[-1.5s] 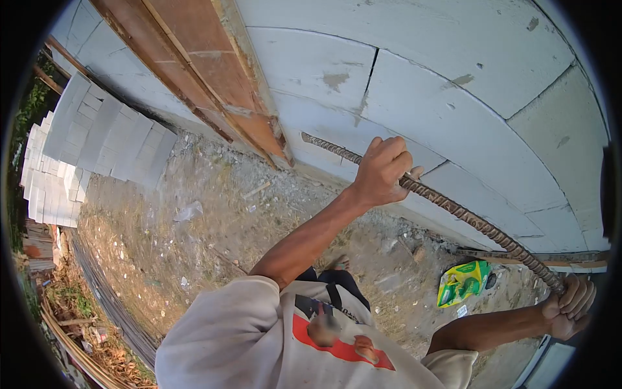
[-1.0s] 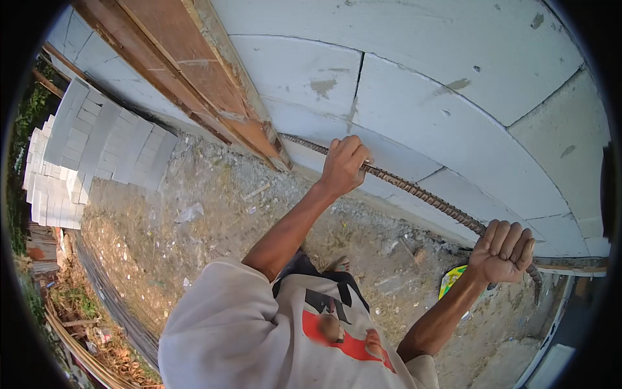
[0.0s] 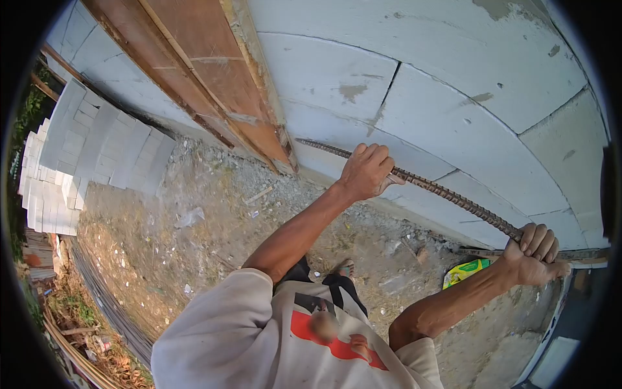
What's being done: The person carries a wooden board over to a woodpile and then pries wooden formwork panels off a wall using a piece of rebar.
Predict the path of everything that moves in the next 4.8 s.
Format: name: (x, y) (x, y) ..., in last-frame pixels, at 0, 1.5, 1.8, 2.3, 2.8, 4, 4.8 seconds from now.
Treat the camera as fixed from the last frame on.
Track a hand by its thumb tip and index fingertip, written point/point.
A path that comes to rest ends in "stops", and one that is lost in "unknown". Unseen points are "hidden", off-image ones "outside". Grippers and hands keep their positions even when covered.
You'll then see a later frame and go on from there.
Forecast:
ribbed steel rebar pry bar with hooked end: (437, 190) (414, 185) (422, 160) (394, 186) (373, 187) (416, 202) (398, 183)
left hand: (400, 181)/(393, 164) (357, 169)/(363, 159) (372, 154)/(369, 148) (358, 179)/(354, 164) (338, 178)/(345, 169) (371, 191)/(377, 179) (339, 176)/(346, 164)
right hand: (572, 269)/(548, 259) (539, 245)/(515, 239) (529, 183)/(521, 184) (517, 251)/(491, 250) (517, 256)/(485, 281) (525, 246)/(505, 265) (465, 187)/(451, 204)

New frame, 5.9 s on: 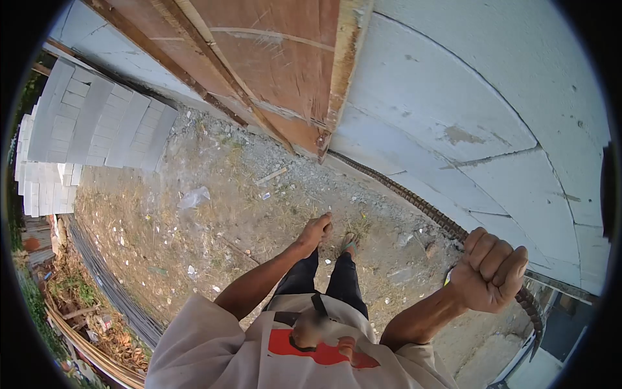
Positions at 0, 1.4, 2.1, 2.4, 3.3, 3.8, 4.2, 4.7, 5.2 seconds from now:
ribbed steel rebar pry bar with hooked end: (437, 216) (467, 330) (378, 247) (366, 252) (405, 237) (388, 240) (362, 241) (401, 236) (378, 241)
left hand: (328, 209)/(325, 230) (447, 320)/(451, 301) (378, 255)/(387, 273) (363, 251)/(372, 272) (392, 219)/(408, 232) (380, 230)/(396, 241) (356, 236)/(368, 251) (379, 211)/(396, 221) (365, 221)/(380, 233)
right hand: (523, 265)/(498, 283) (515, 341)/(503, 352) (375, 325)/(376, 326) (361, 330)/(363, 331) (427, 290)/(432, 284) (409, 305)/(414, 299) (369, 313)/(375, 308) (423, 282)/(427, 274) (396, 296)/(401, 289)

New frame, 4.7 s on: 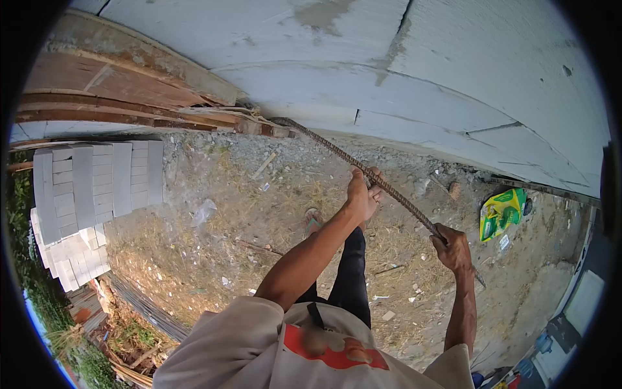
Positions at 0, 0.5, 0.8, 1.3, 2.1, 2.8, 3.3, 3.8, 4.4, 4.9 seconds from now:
ribbed steel rebar pry bar with hooked end: (389, 190) (364, 203) (347, 210) (352, 199) (354, 197) (394, 177) (339, 205) (406, 167) (339, 209) (383, 185)
left hand: (354, 168)/(376, 173) (342, 185)/(363, 194) (338, 205)/(356, 221) (333, 184)/(350, 200) (268, 117)/(250, 115) (263, 127)/(247, 124) stops
right hand: (433, 241)/(436, 229) (405, 264)/(410, 253) (375, 293)/(382, 284) (393, 270)/(398, 260) (392, 262)/(399, 255) (426, 216)/(429, 201) (363, 264)/(371, 249) (434, 196)/(436, 181) (359, 274)/(367, 264) (416, 223)/(416, 209)

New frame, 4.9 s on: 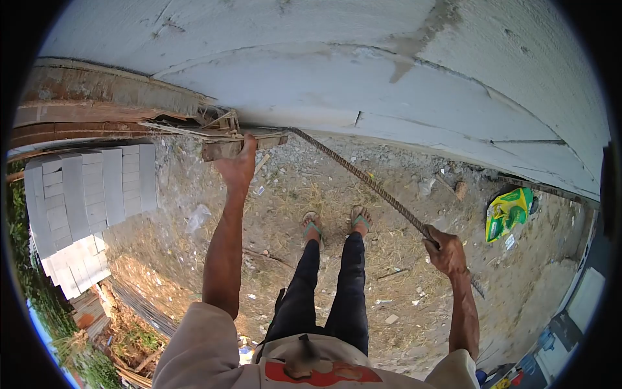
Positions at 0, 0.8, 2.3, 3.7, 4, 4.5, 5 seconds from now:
ribbed steel rebar pry bar with hooked end: (389, 198) (328, 223) (306, 283) (228, 335) (212, 324) (157, 265) (147, 252)
short wooden formwork batten: (243, 146) (240, 145) (259, 130) stops
left hand: (248, 135)/(228, 126) (247, 134)/(231, 127) (282, 253)/(299, 267) (195, 367)/(203, 351) (173, 361)/(185, 340) (117, 302)/(138, 288) (118, 262)/(144, 263)
right hand: (426, 242)/(427, 226) (356, 287)/(362, 270) (342, 362)/(350, 348) (223, 304)/(230, 306) (224, 300)/(228, 302) (189, 272)/(197, 283) (180, 302)/(191, 307)

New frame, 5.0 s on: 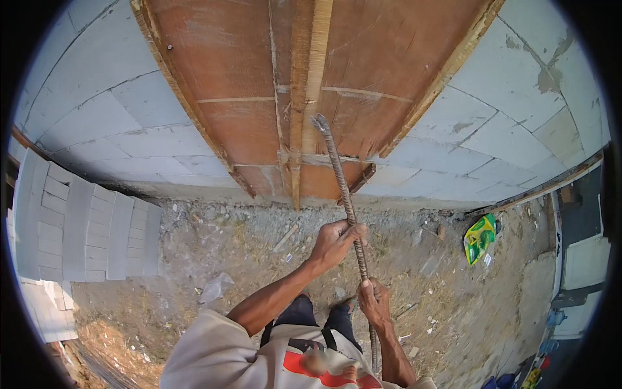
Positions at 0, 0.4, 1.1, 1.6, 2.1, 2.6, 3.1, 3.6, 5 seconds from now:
ribbed steel rebar pry bar with hooked end: (355, 233) (342, 224) (334, 214) (336, 202) (334, 189) (348, 170) (346, 213) (378, 194) (357, 164)
left hand: (362, 226)/(362, 236) (349, 214)/(348, 226) (341, 211)/(339, 220) (351, 200)/(353, 210) (347, 186)/(347, 192) (360, 170)/(360, 174) (357, 216)/(355, 224) (388, 190)/(392, 206) (374, 160)/(372, 166)
right hand: (365, 281)/(360, 293) (347, 276)/(347, 287) (345, 264)/(343, 277) (350, 255)/(350, 259) (345, 229)/(345, 229) (366, 201)/(369, 204) (369, 262)/(370, 274) (418, 232)/(423, 250) (387, 198)/(391, 201)

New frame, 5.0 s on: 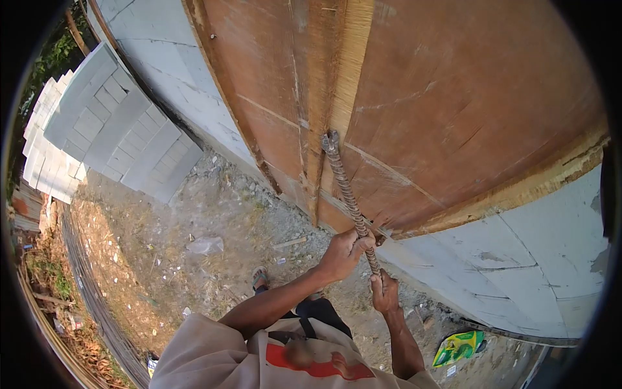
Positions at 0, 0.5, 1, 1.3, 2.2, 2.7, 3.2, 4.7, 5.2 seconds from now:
ribbed steel rebar pry bar with hooked end: (363, 231) (382, 248) (376, 241) (366, 231) (303, 215) (334, 256) (322, 243) hidden hidden
left hand: (373, 242)/(371, 244) (389, 254)/(384, 259) (383, 243)/(381, 246) (374, 236)/(371, 238) (308, 222)/(297, 218) (333, 257)/(330, 254) (322, 250)/(320, 250) unknown
right hand: (373, 278)/(377, 283) (405, 292)/(410, 302) (392, 277)/(397, 285) (378, 268)/(382, 271) (284, 238)/(285, 229) (325, 287)/(329, 290) (314, 279)/(318, 285) unknown

